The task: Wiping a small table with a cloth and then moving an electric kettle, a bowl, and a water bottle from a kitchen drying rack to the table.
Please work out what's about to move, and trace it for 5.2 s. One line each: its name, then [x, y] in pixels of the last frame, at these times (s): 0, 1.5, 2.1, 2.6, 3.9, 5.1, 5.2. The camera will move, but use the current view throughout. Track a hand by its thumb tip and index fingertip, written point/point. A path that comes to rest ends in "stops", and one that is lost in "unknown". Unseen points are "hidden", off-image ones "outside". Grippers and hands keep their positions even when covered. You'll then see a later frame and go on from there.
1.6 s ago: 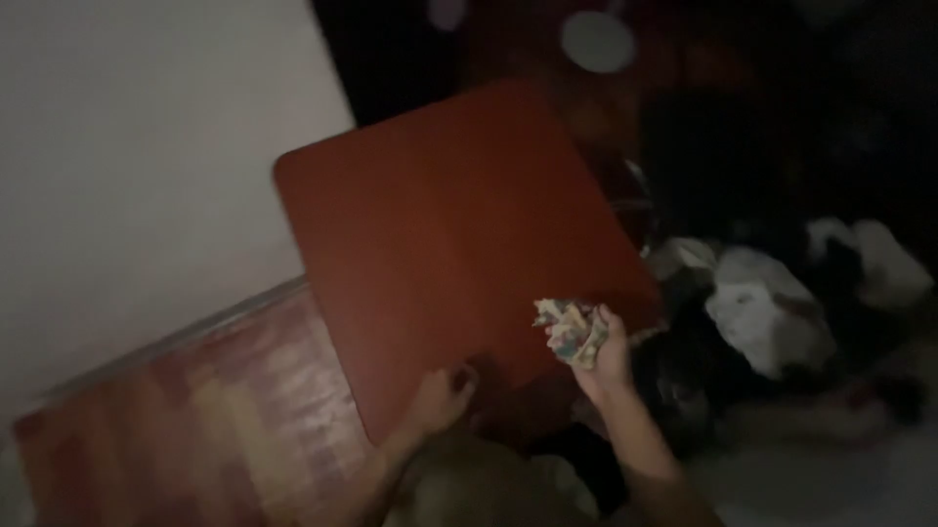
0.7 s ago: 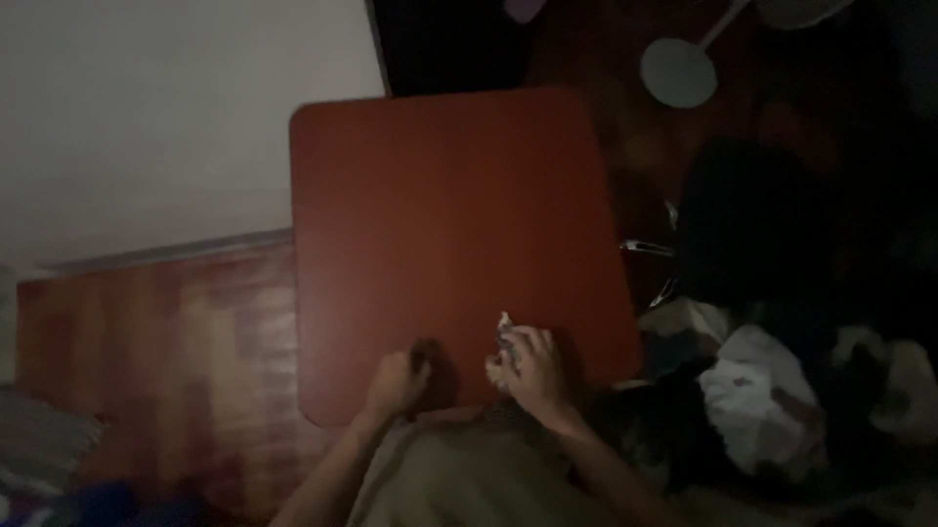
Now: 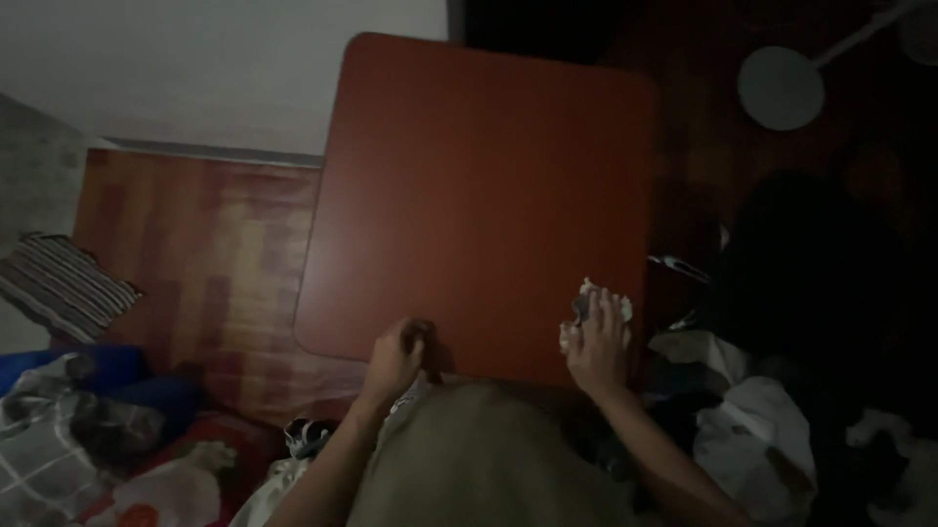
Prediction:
crumpled patterned cloth: [595, 309] [490, 322] [598, 298] [497, 282] [342, 217] [339, 175] [321, 175]
left hand: [418, 335]/[424, 324] [366, 316]/[369, 307] [396, 329]/[400, 319] [373, 362]/[371, 353] [276, 275]/[267, 252] [300, 251]/[299, 251] [297, 251]/[300, 252]
right hand: [576, 325]/[593, 294] [471, 349]/[487, 311] [575, 317]/[597, 282] [486, 311]/[490, 269] [329, 245]/[336, 203] [324, 201]/[332, 159] [309, 201]/[318, 157]

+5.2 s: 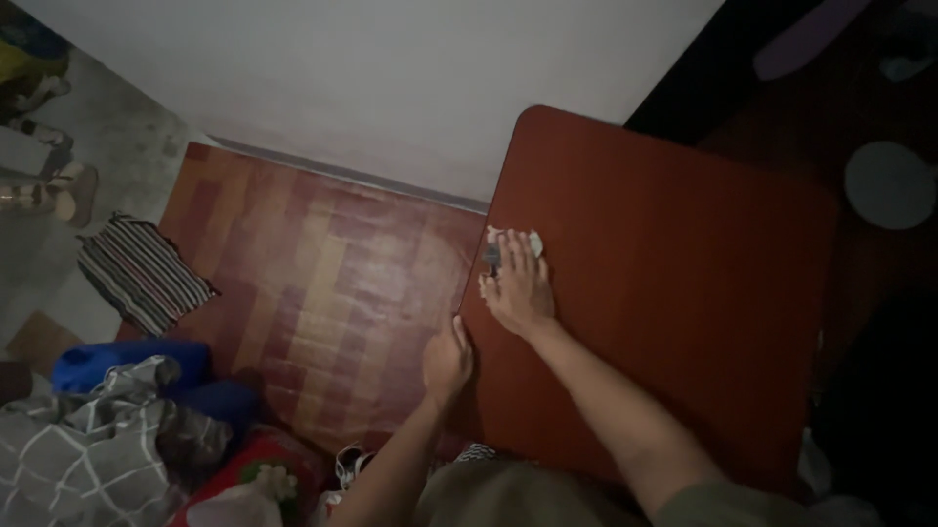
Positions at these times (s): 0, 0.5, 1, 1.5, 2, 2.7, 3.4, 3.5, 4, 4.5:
crumpled patterned cloth: [507, 252] [636, 236] [653, 221] [501, 229] [654, 265] [537, 151] [567, 140] [568, 142] [695, 176] [611, 295]
right hand: [490, 276]/[507, 233] [608, 251]/[631, 217] [625, 232]/[659, 203] [491, 255]/[494, 216] [630, 287]/[643, 251] [513, 176]/[528, 132] [544, 160]/[562, 120] [548, 164]/[563, 123] [669, 182]/[704, 153] [586, 315]/[610, 277]

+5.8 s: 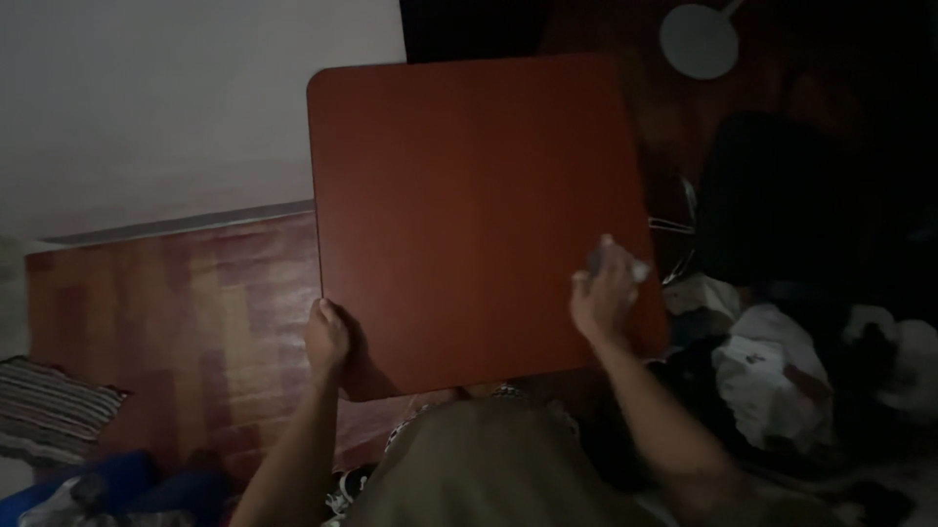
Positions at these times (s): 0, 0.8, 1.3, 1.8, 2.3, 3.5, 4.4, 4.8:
crumpled patterned cloth: [613, 263] [564, 265] [633, 264] [565, 197] [554, 194] [602, 223] [460, 172] [599, 107]
left hand: [323, 299]/[331, 305] [329, 309]/[332, 316] [331, 311]/[339, 327] [326, 315]/[327, 319] [331, 318]/[333, 338] [333, 312]/[342, 339] [333, 310]/[337, 327] [333, 310]/[334, 327]
right hand: [585, 265]/[609, 239] [543, 288]/[558, 250] [601, 283]/[624, 247] [542, 216]/[560, 177] [530, 217]/[548, 178] [575, 245]/[593, 209] [447, 202]/[450, 154] [571, 121]/[592, 85]

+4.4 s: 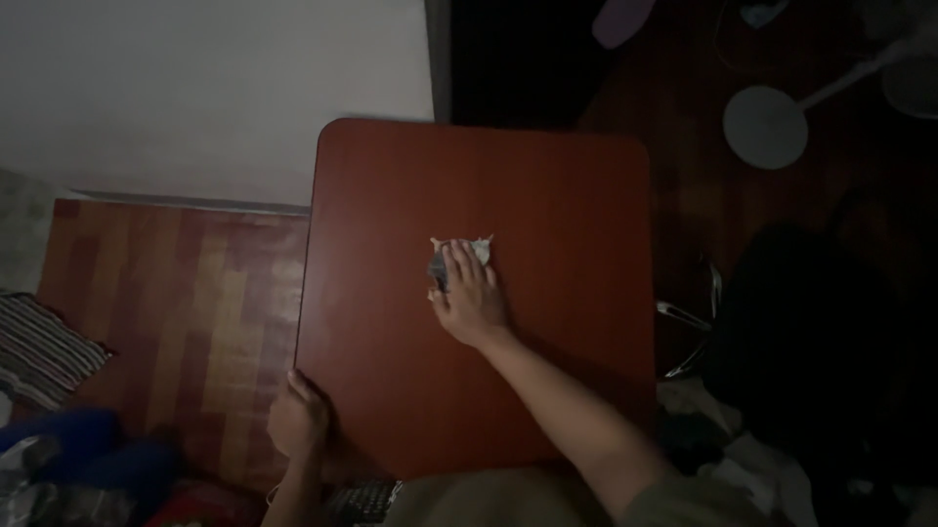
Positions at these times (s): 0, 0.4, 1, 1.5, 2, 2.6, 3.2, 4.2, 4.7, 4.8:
crumpled patterned cloth: [457, 261] [624, 221] [493, 212] [629, 157] [444, 168] [429, 361] [530, 431] [203, 482] outside outside
left hand: [294, 371]/[299, 382] [296, 368]/[297, 380] [295, 365]/[297, 379] [297, 365]/[291, 370] [294, 368]/[304, 390] [301, 368]/[310, 398] [297, 389]/[292, 385] outside outside outside
right hand: [438, 287]/[450, 242] [591, 228]/[622, 197] [470, 236]/[487, 193] [601, 162]/[633, 132] [419, 196]/[429, 147] [407, 399]/[404, 346] [529, 449]/[547, 412] [205, 482]/[206, 442] outside outside

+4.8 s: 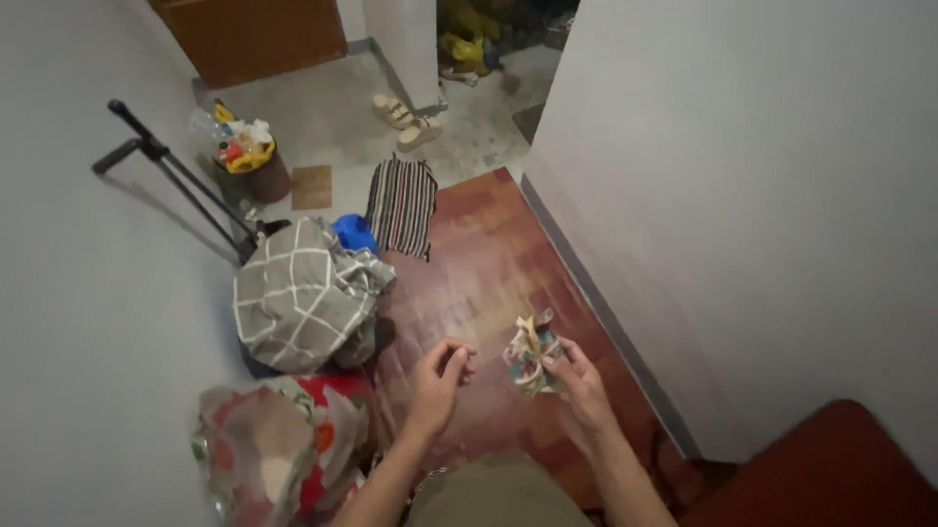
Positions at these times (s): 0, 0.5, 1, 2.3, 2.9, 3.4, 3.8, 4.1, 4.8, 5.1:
crumpled patterned cloth: [533, 353] [542, 232] [544, 119] outside outside outside outside outside stops
left hand: [463, 353]/[472, 354] [490, 211]/[498, 207] [496, 122]/[501, 124] outside outside outside outside outside outside outside
right hand: [548, 358]/[543, 337] [558, 223]/[553, 215] [557, 97]/[550, 92] outside outside outside outside outside outside outside

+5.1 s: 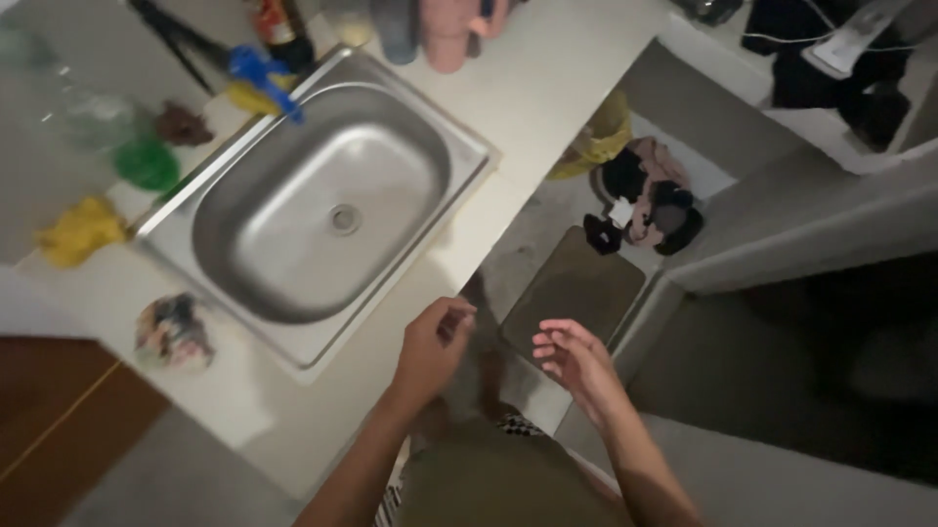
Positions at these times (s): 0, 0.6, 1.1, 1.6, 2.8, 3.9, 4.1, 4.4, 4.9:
pink tumbler with handle: [454, 29] [454, 29] [454, 29] [454, 29] [454, 29] outside outside outside [488, 74]
left hand: [469, 319]/[469, 311] [577, 245]/[578, 242] [607, 123]/[609, 127] outside/[608, 1] outside outside [498, 8]/[490, 8] [530, 34]/[522, 36] [617, 142]/[601, 139]
right hand: [557, 334]/[543, 326] [655, 220]/[640, 215] [656, 139]/[647, 136] [639, 15]/[626, 21] outside outside outside outside [556, 4]/[560, 15]

